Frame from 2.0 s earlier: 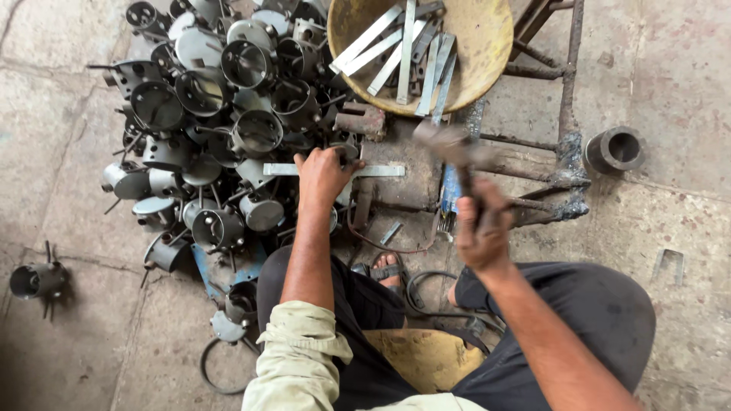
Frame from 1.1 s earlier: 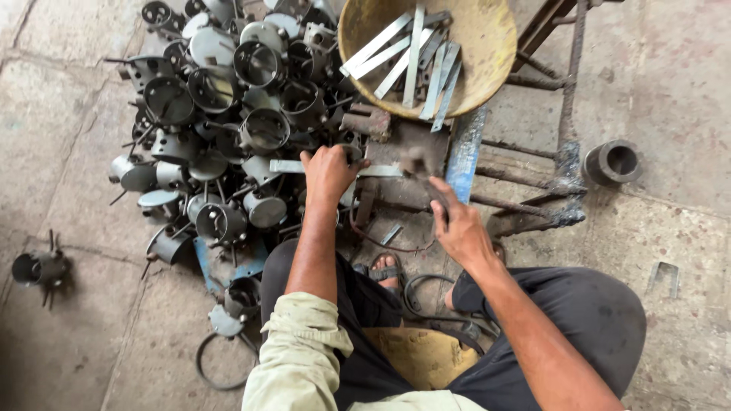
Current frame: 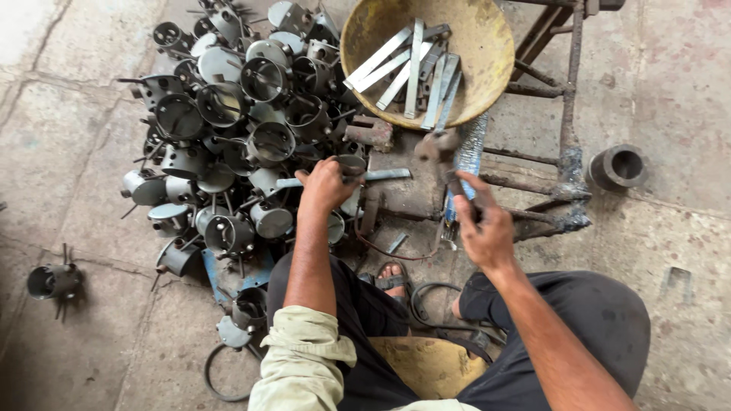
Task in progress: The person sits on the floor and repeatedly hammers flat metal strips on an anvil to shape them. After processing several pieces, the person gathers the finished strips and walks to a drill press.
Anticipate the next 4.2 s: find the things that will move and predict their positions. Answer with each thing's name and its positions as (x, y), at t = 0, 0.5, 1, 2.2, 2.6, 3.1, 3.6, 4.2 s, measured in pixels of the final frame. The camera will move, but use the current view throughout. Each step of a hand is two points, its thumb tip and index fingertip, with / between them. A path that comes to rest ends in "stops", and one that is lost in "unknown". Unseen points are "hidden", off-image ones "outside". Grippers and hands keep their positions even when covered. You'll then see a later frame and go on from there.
ball-peen hammer: (455, 183) (446, 196) (448, 193) (445, 212) (441, 198) (447, 199) (459, 198) (435, 202)
flat metal strip: hidden hidden hidden (372, 74) (393, 117) (385, 147) (357, 178) (344, 182)
left hand: (361, 182)/(352, 173) (357, 190)/(354, 178) (351, 180)/(350, 162) (399, 106)/(382, 99) (383, 168)/(378, 147) (388, 169)/(382, 152) (363, 178)/(336, 175) (365, 185)/(352, 172)
right hand: (460, 199)/(463, 174) (447, 204)/(451, 177) (447, 208)/(449, 180) (438, 222)/(445, 189) (436, 212)/(445, 177) (441, 214)/(452, 179) (456, 204)/(463, 193) (432, 215)/(436, 188)

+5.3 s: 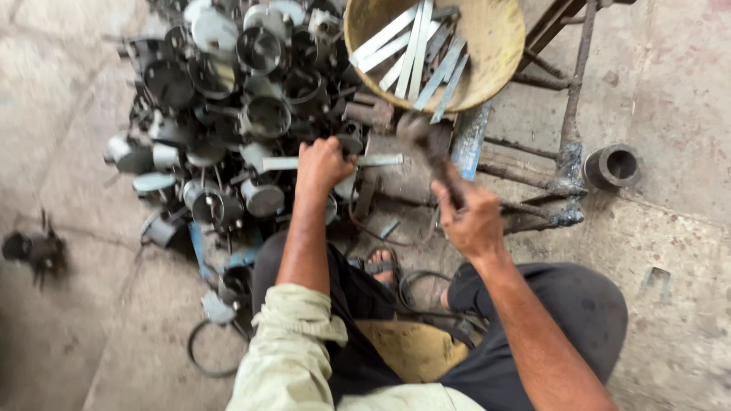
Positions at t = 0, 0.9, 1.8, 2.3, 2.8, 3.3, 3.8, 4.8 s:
ball-peen hammer: (443, 169) (445, 167) (435, 181) (443, 174) (448, 173) (440, 177) (432, 178) (439, 165)
flat metal strip: (440, 74) (440, 74) (440, 74) (440, 74) (440, 74) (440, 74) (440, 74) (453, 33)
left hand: (355, 157)/(336, 151) (351, 156)/(336, 154) (353, 153)/(333, 149) (354, 154)/(334, 153) (358, 155)/(341, 156) (357, 157)/(335, 154) (346, 156)/(329, 152) (435, 54)/(421, 46)
right hand: (438, 186)/(446, 159) (445, 184)/(452, 159) (437, 199)/(442, 171) (440, 194)/(449, 175) (447, 190)/(455, 175) (439, 197)/(440, 168) (434, 196)/(442, 175) (433, 193)/(451, 182)

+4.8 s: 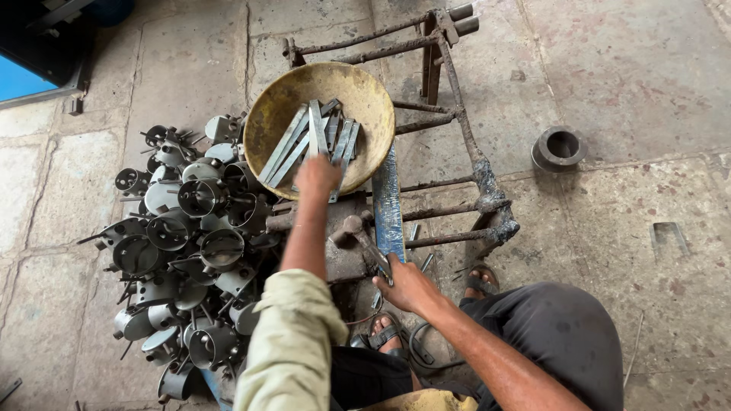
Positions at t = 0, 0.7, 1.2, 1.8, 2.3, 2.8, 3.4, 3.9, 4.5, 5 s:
ball-peen hammer: (373, 253) (372, 255) (380, 262) (393, 275) (389, 280) (381, 262) (360, 259) (360, 264) (362, 274) (364, 266)
flat metal strip: (338, 151) (272, 221) (279, 228) (264, 250) (267, 263) (264, 286) stops
left hand: (340, 163)/(328, 160) (283, 254)/(277, 230) (285, 258)/(282, 254) (286, 252)/(280, 235) (285, 257)/(281, 240) (302, 269)/(283, 270) (308, 274)/(292, 270) (307, 269)/(292, 267) (309, 267)/(289, 269) (309, 270)/(293, 273)
right hand: (376, 282)/(392, 262) (372, 278)/(385, 248) (382, 283)/(399, 268) (384, 284)/(394, 257) (376, 281)/(386, 252) (378, 279)/(376, 240) (366, 279)/(358, 245) (369, 284)/(360, 253) (361, 291)/(353, 260) (362, 283)/(354, 251)

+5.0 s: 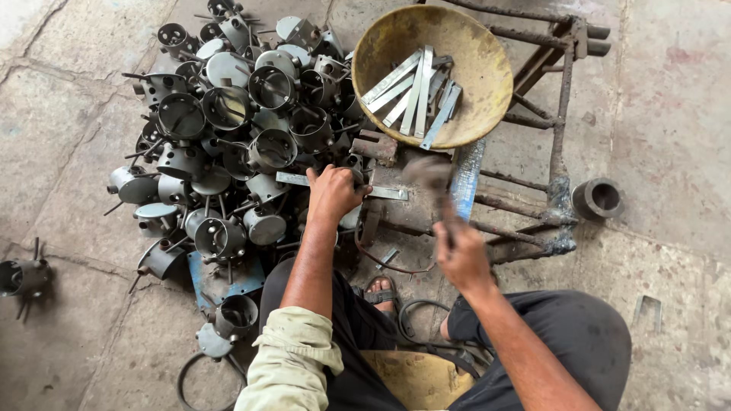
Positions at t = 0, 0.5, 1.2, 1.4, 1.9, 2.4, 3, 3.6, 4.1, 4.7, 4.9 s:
ball-peen hammer: (445, 210) (434, 220) (449, 201) (433, 223) (448, 212) (456, 210) (445, 216) (440, 226) (440, 216) (436, 215) (434, 220)
flat metal strip: (343, 186) (339, 184) (342, 190) (340, 188) (345, 188) (350, 190) (349, 189) (333, 172) hidden hidden hidden
flat metal strip: hidden hidden hidden hidden hidden hidden hidden hidden hidden (407, 54) (388, 122)
left hand: (371, 193)/(354, 189) (370, 192)/(350, 189) (370, 195)/(353, 191) (369, 190)/(355, 186) (347, 190)/(363, 172) (367, 190)/(361, 183) (368, 188)/(355, 179) (345, 170)/(336, 161) (389, 63)/(382, 39) (396, 111)/(389, 98) (381, 142)/(380, 119)
right hand: (436, 225)/(441, 192) (433, 229)/(441, 196) (444, 219)/(457, 188) (433, 236)/(437, 202) (445, 227)/(451, 207) (448, 221)/(460, 192) (443, 225)/(450, 193) (437, 240)/(443, 212) (441, 233)/(450, 209) (433, 228)/(451, 204) (425, 229)/(442, 207)

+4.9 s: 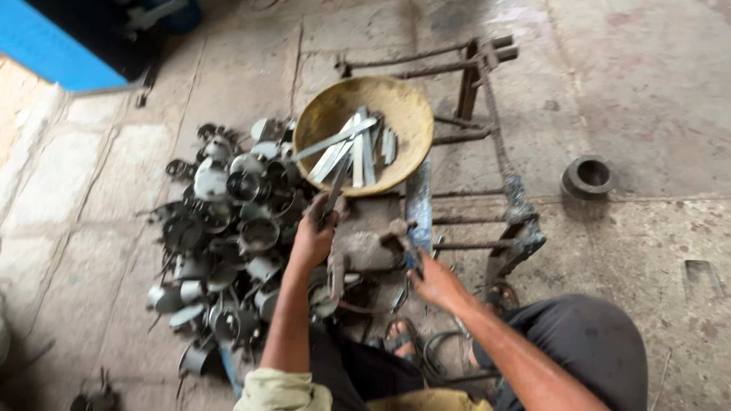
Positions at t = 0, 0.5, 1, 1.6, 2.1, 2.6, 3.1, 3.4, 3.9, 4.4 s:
ball-peen hammer: (415, 257) (427, 274) (424, 258) (414, 253) (404, 244) (392, 254) (397, 260) (396, 247) (393, 254) (401, 256)
flat metal strip: (336, 192) (317, 249) (328, 247) (316, 251) (315, 253) (315, 253) (314, 249) (317, 248) (313, 250) (311, 250)
left hand: (335, 210)/(329, 192) (340, 242)/(325, 240) (347, 242)/(338, 234) (340, 248)/(336, 241) (343, 247)/(334, 250) stops
right hand: (408, 268)/(419, 243) (415, 266)/(415, 254) (412, 267)/(417, 240) (407, 266)/(414, 230) (404, 260)/(408, 226) (391, 260)/(388, 233) (398, 271)/(392, 239) (396, 264)/(394, 232) (395, 263)/(394, 237) (403, 267)/(402, 242)

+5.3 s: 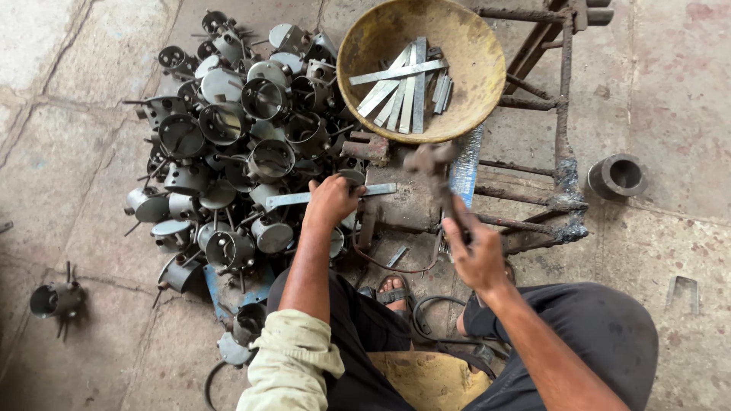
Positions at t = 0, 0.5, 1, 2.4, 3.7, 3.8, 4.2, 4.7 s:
ball-peen hammer: (450, 200) (437, 198) (417, 206) (439, 193) (437, 193) (435, 198) (437, 199) (444, 213)
bunch of flat metal strips: (399, 87) (399, 87) (399, 87) (418, 67) (385, 50) (379, 58) (360, 184) (382, 196)
left hand: (364, 188)/(355, 185) (362, 193)/(353, 191) (361, 190)/(347, 186) (405, 63)/(397, 39) (372, 72)/(365, 79) (360, 81)/(368, 90) (359, 189)/(369, 178) (393, 210)/(393, 192)
right hand: (448, 222)/(452, 194) (438, 216)/(444, 187) (416, 228)/(418, 196) (426, 224)/(448, 186) (422, 226)/(444, 186) (422, 225)/(443, 188) (424, 221)/(439, 189) (396, 248)/(403, 210)

